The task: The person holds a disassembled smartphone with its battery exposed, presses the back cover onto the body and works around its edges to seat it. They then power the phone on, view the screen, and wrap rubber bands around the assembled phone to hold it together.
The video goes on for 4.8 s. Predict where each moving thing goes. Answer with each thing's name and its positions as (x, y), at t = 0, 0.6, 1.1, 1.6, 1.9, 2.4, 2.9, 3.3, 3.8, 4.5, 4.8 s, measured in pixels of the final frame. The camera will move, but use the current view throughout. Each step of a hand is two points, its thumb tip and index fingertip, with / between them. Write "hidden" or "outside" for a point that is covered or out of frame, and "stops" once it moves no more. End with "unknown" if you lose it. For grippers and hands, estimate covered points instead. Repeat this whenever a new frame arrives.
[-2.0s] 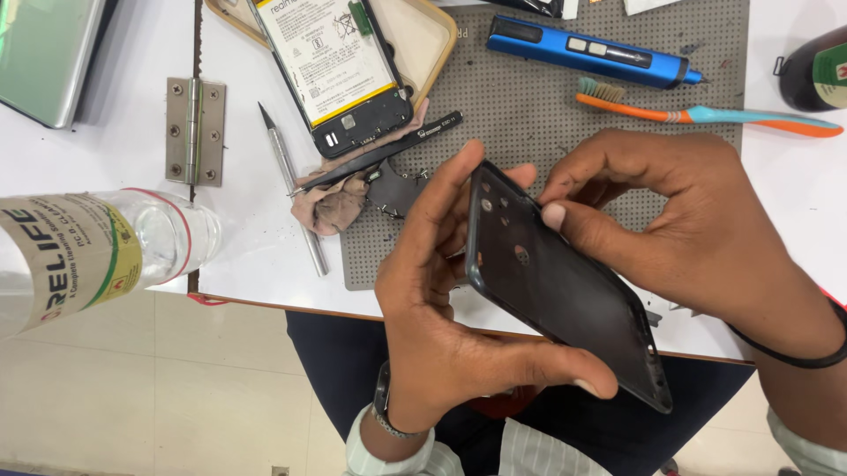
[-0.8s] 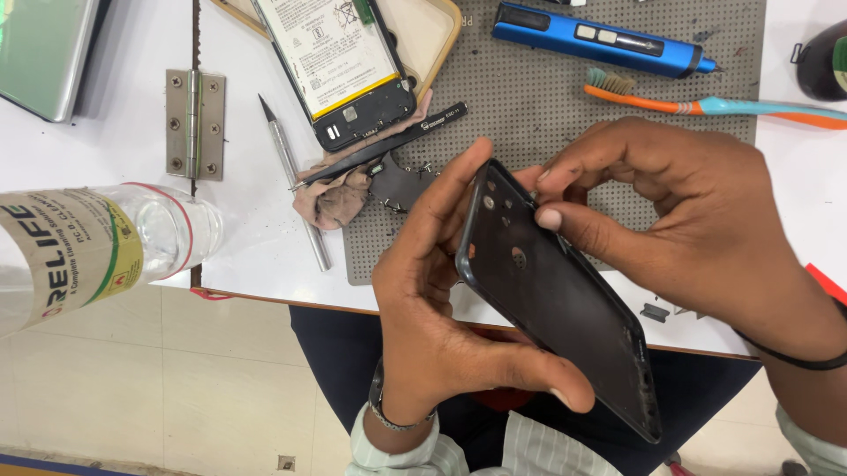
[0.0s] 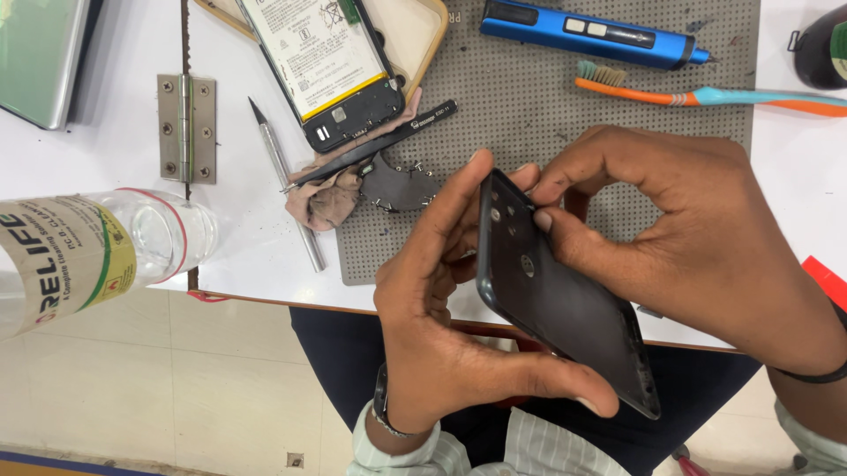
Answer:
black phone back cover: (566, 294) (595, 387) outside outside outside outside outside outside outside outside outside
left hand: (596, 415)/(476, 190) (558, 389)/(501, 238) outside outside outside outside outside/(556, 469) outside/(563, 473) outside outside outside
right hand: (551, 225)/(552, 194) (564, 282)/(561, 245) outside outside outside outside (623, 464)/(654, 463) (626, 475)/(657, 463) outside/(671, 448) outside outside

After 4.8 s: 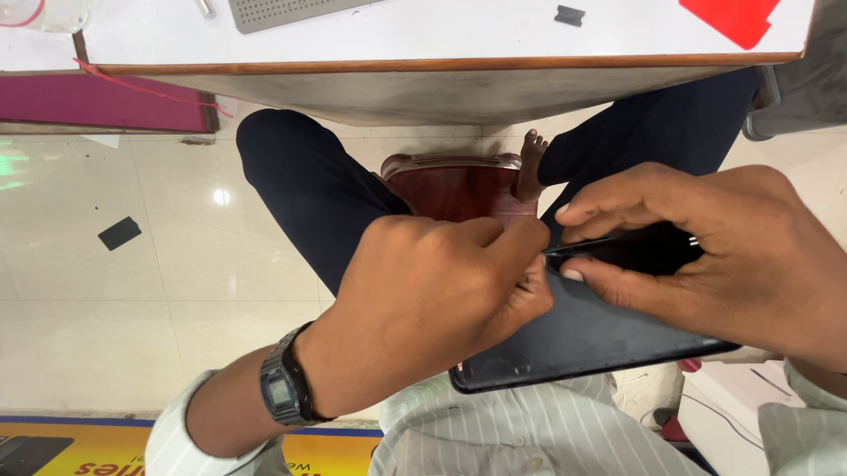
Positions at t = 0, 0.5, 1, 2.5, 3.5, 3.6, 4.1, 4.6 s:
black phone back cover: (585, 317) (579, 313) (583, 333) (568, 345) (582, 358) (583, 361) (585, 358) (578, 364)
left hand: (537, 268)/(516, 253) (530, 270)/(516, 242) (544, 276)/(511, 265) (508, 296)/(493, 243) (510, 342)/(505, 248) (506, 338)/(506, 251) (496, 331)/(499, 265) (500, 324)/(508, 277)
right hand: (580, 277)/(572, 213) (570, 264)/(562, 214) (587, 287)/(583, 229) (568, 292)/(543, 251) (552, 303)/(543, 269) (545, 301)/(541, 272) (552, 308)/(546, 274) (546, 319)/(548, 285)

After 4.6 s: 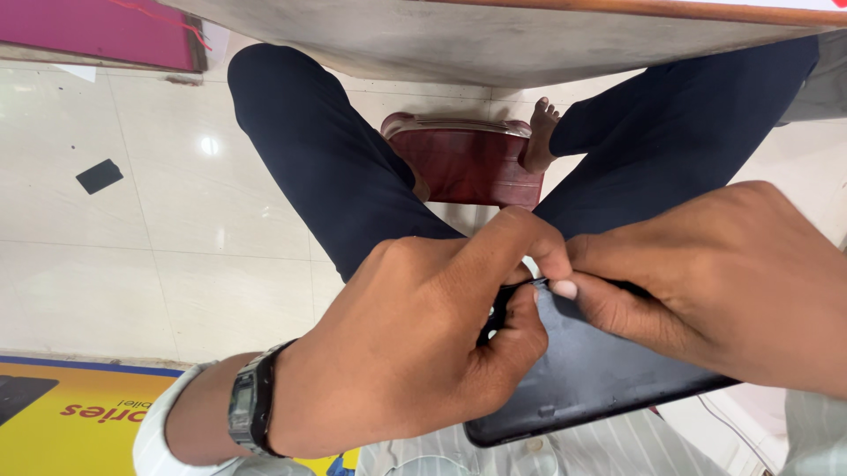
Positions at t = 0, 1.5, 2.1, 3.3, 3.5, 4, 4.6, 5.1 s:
black phone back cover: (609, 357) (581, 338) (573, 335) (571, 331) (570, 338) (567, 336) (587, 347) (576, 343)
left hand: (531, 309)/(549, 258) (531, 281)/(534, 236) (513, 301)/(517, 277) (525, 290)/(524, 249) (525, 290)/(514, 260) (522, 300)/(520, 251) (519, 302)/(514, 271) (521, 289)/(487, 292)
right hand: (569, 303)/(573, 267) (574, 285)/(583, 256) (573, 289)/(583, 255) (574, 287)/(585, 253) (565, 291)/(583, 254) (555, 287)/(566, 258) (556, 298)/(553, 255) (550, 299)/(552, 259)

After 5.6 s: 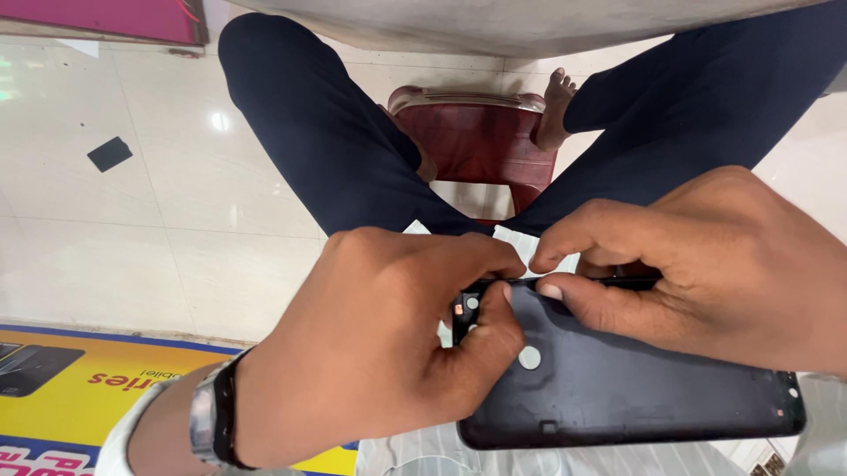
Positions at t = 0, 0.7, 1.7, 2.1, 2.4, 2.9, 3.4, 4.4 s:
black phone back cover: (622, 360) (572, 307) (555, 270) (547, 268) (539, 270) (541, 271) (543, 251) (310, 143)
left hand: (505, 311)/(515, 280) (543, 466)/(530, 195) (604, 392)/(555, 191) (601, 382)/(553, 179) (548, 382)/(534, 175) (556, 395)/(533, 183) (556, 352)/(534, 167) (161, 181)/(266, 14)
right hand: (563, 300)/(556, 261) (562, 237)/(572, 202) (552, 211)/(579, 190) (554, 194)/(592, 175) (569, 195)/(577, 179) (559, 214)/(565, 191) (539, 198)/(559, 182) unknown

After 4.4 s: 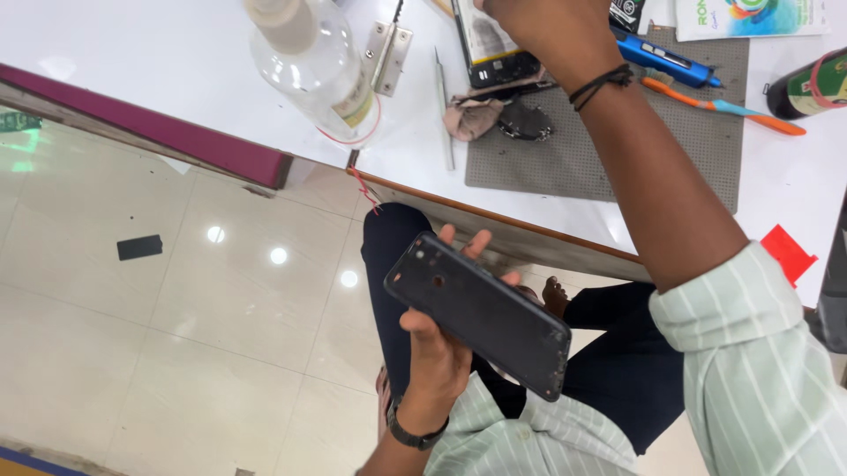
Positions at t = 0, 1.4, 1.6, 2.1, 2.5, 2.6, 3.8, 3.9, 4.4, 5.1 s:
black phone back cover: (479, 315) (512, 310) (512, 318) (510, 300) (537, 297) (540, 297) (590, 259) (595, 255) (628, 244) (673, 234)
smartphone body with exposed battery: hidden (577, 279) (555, 280) (529, 281) (547, 275) (550, 275) hidden hidden hidden hidden
left hand: (409, 321)/(449, 232) (469, 300)/(500, 246) (475, 308)/(501, 264) (488, 292)/(504, 250) (514, 258)/(526, 245) (519, 259)/(530, 244) (542, 249)/(543, 215) (547, 243)/(551, 216) (591, 236)/(594, 210) (673, 257)/(648, 214)

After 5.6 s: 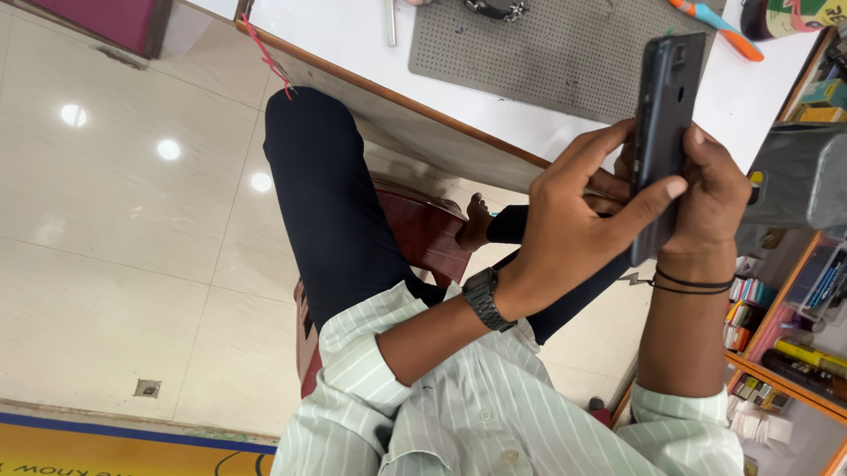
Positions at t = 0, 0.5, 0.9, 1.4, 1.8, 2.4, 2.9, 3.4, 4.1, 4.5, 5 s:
black phone back cover: (664, 145) (687, 145) (672, 84) outside outside outside outside (664, 111) (612, 83) (626, 99) (634, 111)
smartphone body with exposed battery: hidden (673, 148) hidden hidden hidden (700, 29) (674, 98) (557, 173) (553, 181) (577, 216) (581, 235)
left hand: (674, 190)/(640, 127) (666, 172)/(647, 118) (539, 12)/outside outside (496, 18)/outside outside outside (557, 115)/(621, 37) (558, 129)/(565, 58) (594, 194)/(587, 97) (615, 254)/(592, 129)
right hand: (701, 135)/(655, 134) (725, 133)/(670, 131) (728, 62)/(689, 37) (679, 126)/outside (714, 118)/outside outside outside (756, 76)/(633, 43) (638, 71)/(652, 33) (649, 45)/(655, 27) (661, 58)/(689, 35)

